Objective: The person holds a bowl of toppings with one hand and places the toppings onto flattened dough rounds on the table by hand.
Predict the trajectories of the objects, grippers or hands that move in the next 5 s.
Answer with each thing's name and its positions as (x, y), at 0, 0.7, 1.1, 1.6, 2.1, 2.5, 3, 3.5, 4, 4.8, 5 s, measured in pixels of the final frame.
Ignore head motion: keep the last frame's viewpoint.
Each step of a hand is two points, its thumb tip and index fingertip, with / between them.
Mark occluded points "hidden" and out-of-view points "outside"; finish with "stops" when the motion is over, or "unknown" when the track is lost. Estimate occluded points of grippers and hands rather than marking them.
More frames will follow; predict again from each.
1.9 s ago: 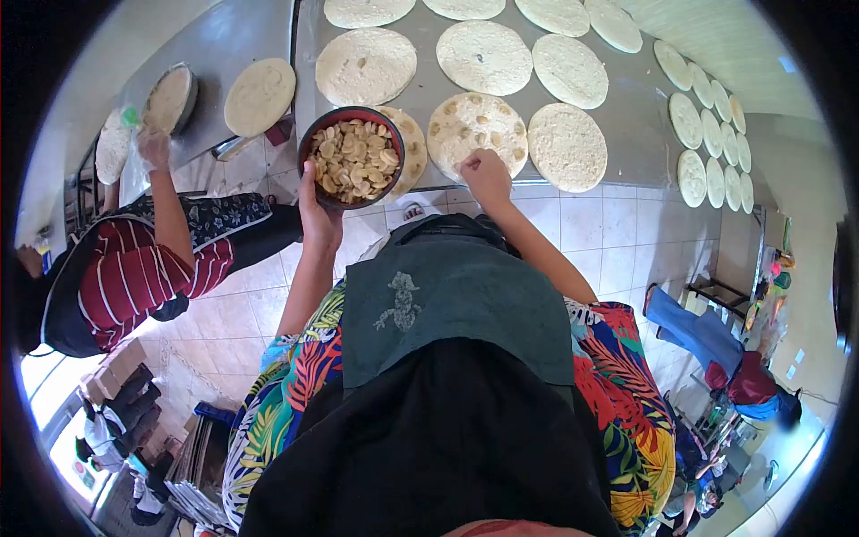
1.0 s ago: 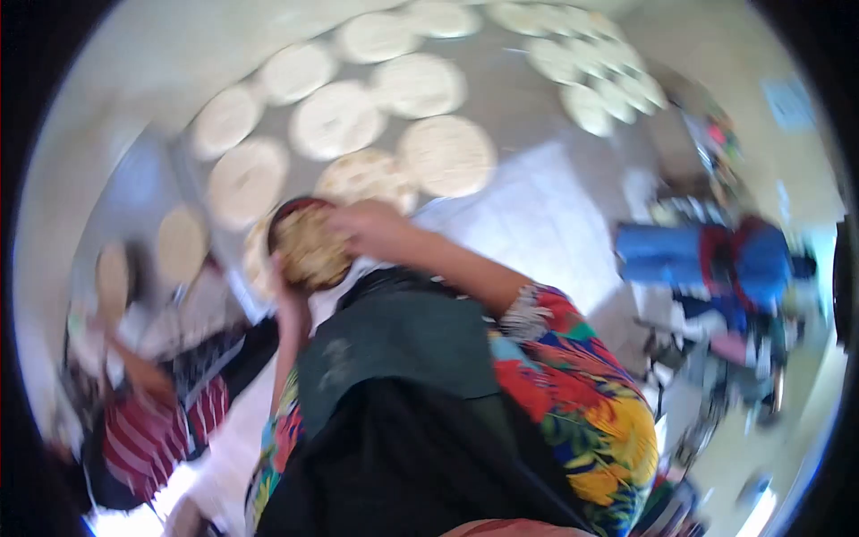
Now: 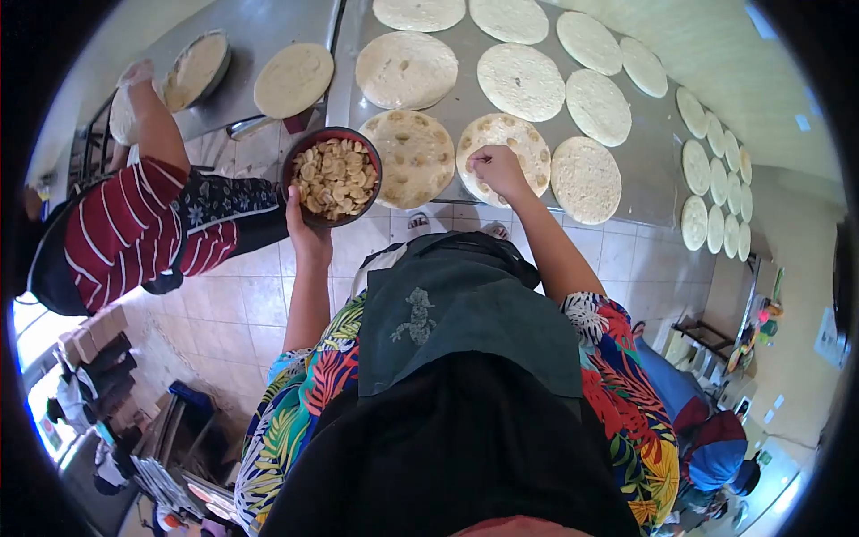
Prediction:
red and black bowl of mushroom slices: (331, 177) (324, 180) (320, 182) (305, 193) (300, 167) (314, 162) (346, 156) (335, 170) stops
right hand: (473, 165)/(470, 161) (517, 109)/(513, 104) (389, 58)/(389, 56) (377, 55)/(379, 54) (326, 65)/(323, 63) (316, 150)/(307, 141) (344, 123)/(338, 120) (447, 67)/(439, 60) (437, 70)/(432, 68) (359, 148)/(352, 144) (369, 97)/(364, 94)

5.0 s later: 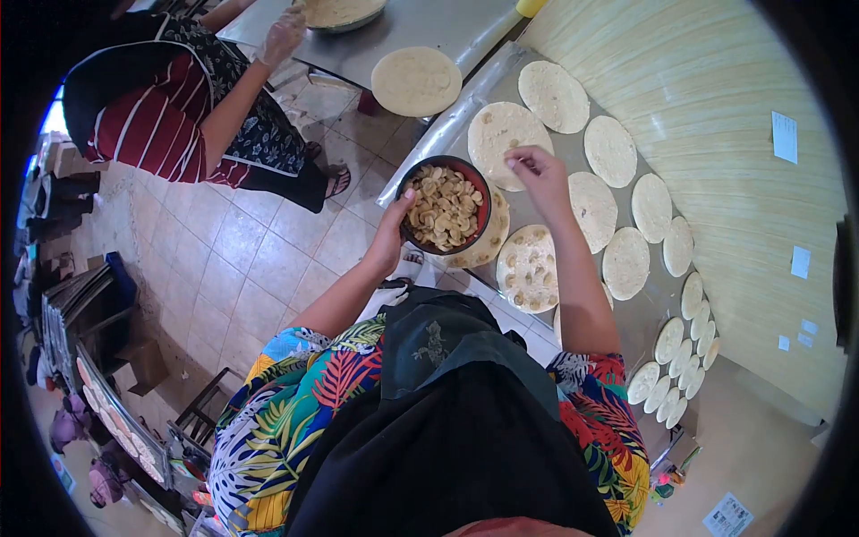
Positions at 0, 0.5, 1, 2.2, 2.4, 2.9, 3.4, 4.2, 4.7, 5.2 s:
red and black bowl of mushroom slices: (443, 205) (422, 204) (428, 203) (432, 208) (436, 206) (452, 211) (446, 213) (432, 204) (459, 212) (445, 214)
pinch of mushroom slices: hidden hidden hidden hidden hidden hidden hidden hidden (481, 208) (523, 181)
left hand: (409, 190)/(428, 192) (388, 192)/(405, 196) (392, 191)/(410, 194) (398, 195)/(417, 197) (401, 192)/(420, 195) (421, 193)/(434, 192) (412, 200)/(430, 203) (397, 191)/(415, 196) (428, 193)/(440, 196) (413, 198)/(431, 203)
right hand: (507, 165)/(505, 159) (499, 162)/(497, 161) (501, 164)/(502, 164) (529, 181)/(526, 178) (525, 167)/(524, 163) (452, 196)/(449, 180) (528, 158)/(527, 151) (497, 173)/(495, 169) (494, 212)/(484, 206) (526, 186)/(520, 172)

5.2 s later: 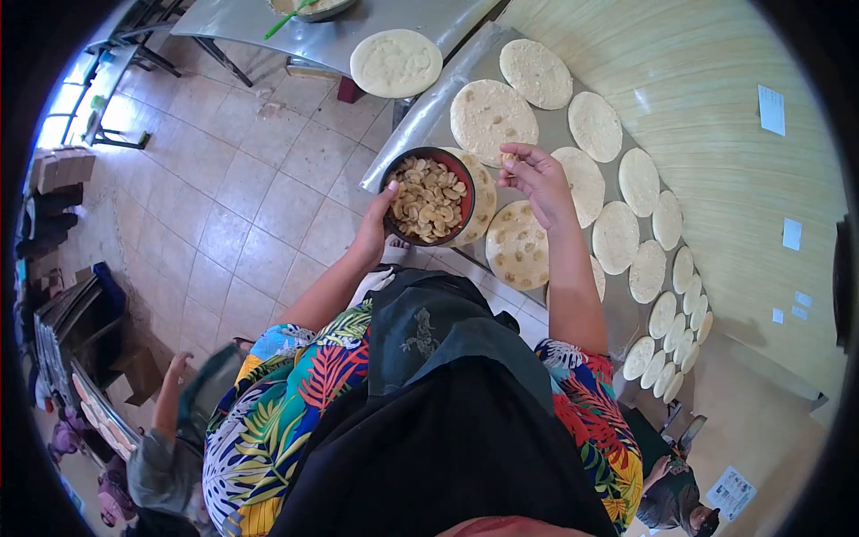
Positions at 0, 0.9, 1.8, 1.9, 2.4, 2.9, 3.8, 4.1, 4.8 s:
red and black bowl of mushroom slices: (427, 196) (386, 201) (382, 200) (382, 201) (385, 200) (389, 202) (421, 195) (444, 204) hidden
pinch of mushroom slices: (507, 158) (483, 145) (470, 128) hidden hidden hidden hidden hidden hidden
left hand: (392, 182)/(412, 186) (348, 195)/(368, 195) (345, 195)/(368, 195) (342, 197)/(364, 196) (345, 197)/(369, 196) (351, 197)/(371, 197) (383, 186)/(402, 185) (412, 192)/(429, 194) unknown
right hand: (510, 164)/(503, 149) (485, 144)/(485, 141) (475, 128)/(475, 124) (482, 121)/(480, 117) (478, 107)/(478, 103) (470, 108)/(476, 108) (436, 223)/(434, 205) (458, 234)/(450, 217) (505, 231)/(499, 227)

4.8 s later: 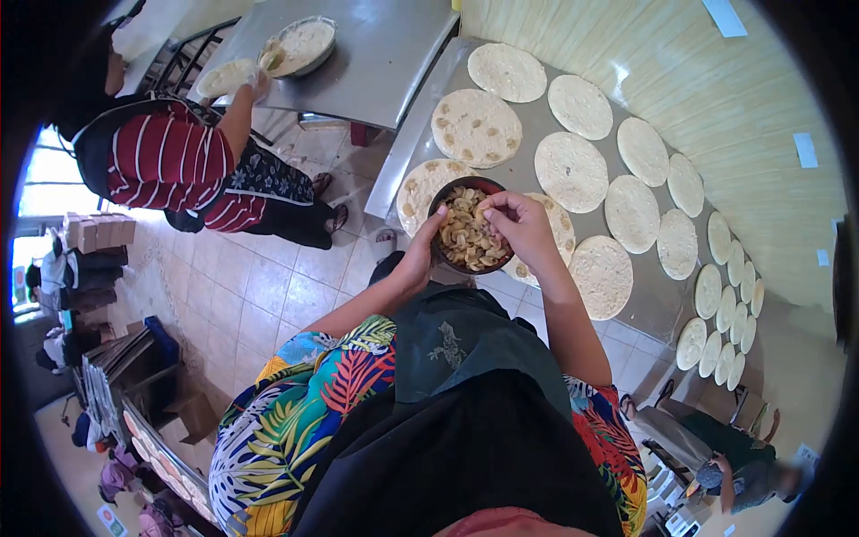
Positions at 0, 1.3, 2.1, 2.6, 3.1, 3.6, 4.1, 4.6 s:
red and black bowl of mushroom slices: hidden (354, 150) (349, 164) (348, 167) (359, 176) stops
right hand: (487, 211)/(482, 210) (465, 91)/(467, 90) (457, 100)/(458, 95) (468, 96)/(471, 92) (483, 120)/(487, 119) (512, 127)/(510, 121) (500, 127)/(502, 123) (469, 130)/(471, 130)

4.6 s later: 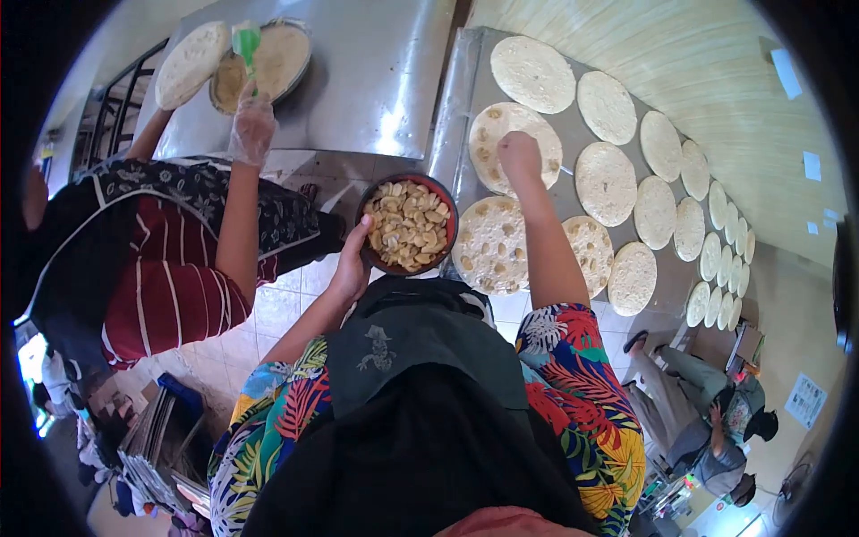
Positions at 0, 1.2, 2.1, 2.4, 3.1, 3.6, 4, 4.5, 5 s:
pinch of mushroom slices: hidden (447, 225) (537, 131) (529, 130) hidden hidden hidden hidden hidden
left hand: (363, 215)/(386, 210) (380, 203)/(407, 197) (372, 197)/(399, 193) (364, 198)/(387, 196) (363, 202)/(388, 197) (376, 204)/(399, 200) (372, 213)/(396, 208) (368, 214)/(391, 209) (365, 213)/(390, 207)
right hand: (506, 144)/(506, 144) (447, 225)/(452, 217) (544, 134)/(540, 124) (530, 129)/(534, 125) (515, 131)/(515, 126) (449, 251)/(455, 246) (442, 253)/(438, 244) (520, 164)/(523, 158) (521, 156)/(524, 154)

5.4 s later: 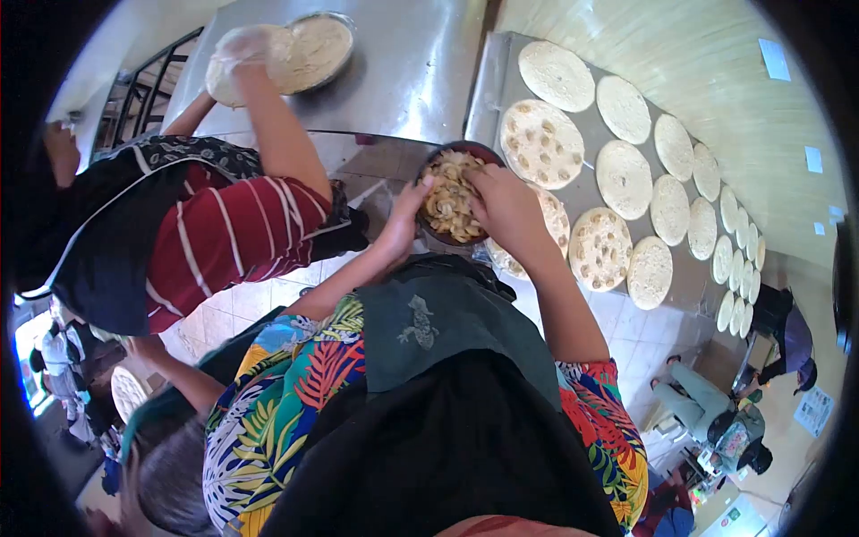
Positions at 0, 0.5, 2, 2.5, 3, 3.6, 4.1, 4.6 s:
red and black bowl of mushroom slices: (462, 193) (461, 197) (424, 208) (414, 208) (418, 195) (432, 190) (432, 188) (440, 192)
pinch of mushroom slices: hidden (484, 179) (588, 117) (546, 105) hidden hidden hidden hidden
left hand: (426, 177)/(445, 179) (425, 180)/(441, 181) (382, 197)/(401, 195) (371, 200)/(391, 201) (377, 186)/(396, 190) (394, 176)/(412, 182) (391, 175)/(411, 182) (398, 177)/(417, 184)
right hand: (475, 196)/(475, 177) (491, 178)/(479, 174) (591, 117)/(588, 115) (548, 103)/(548, 101) (568, 101)/(566, 97) (571, 108)/(569, 108) (578, 117)/(575, 113) (571, 119)/(573, 120)

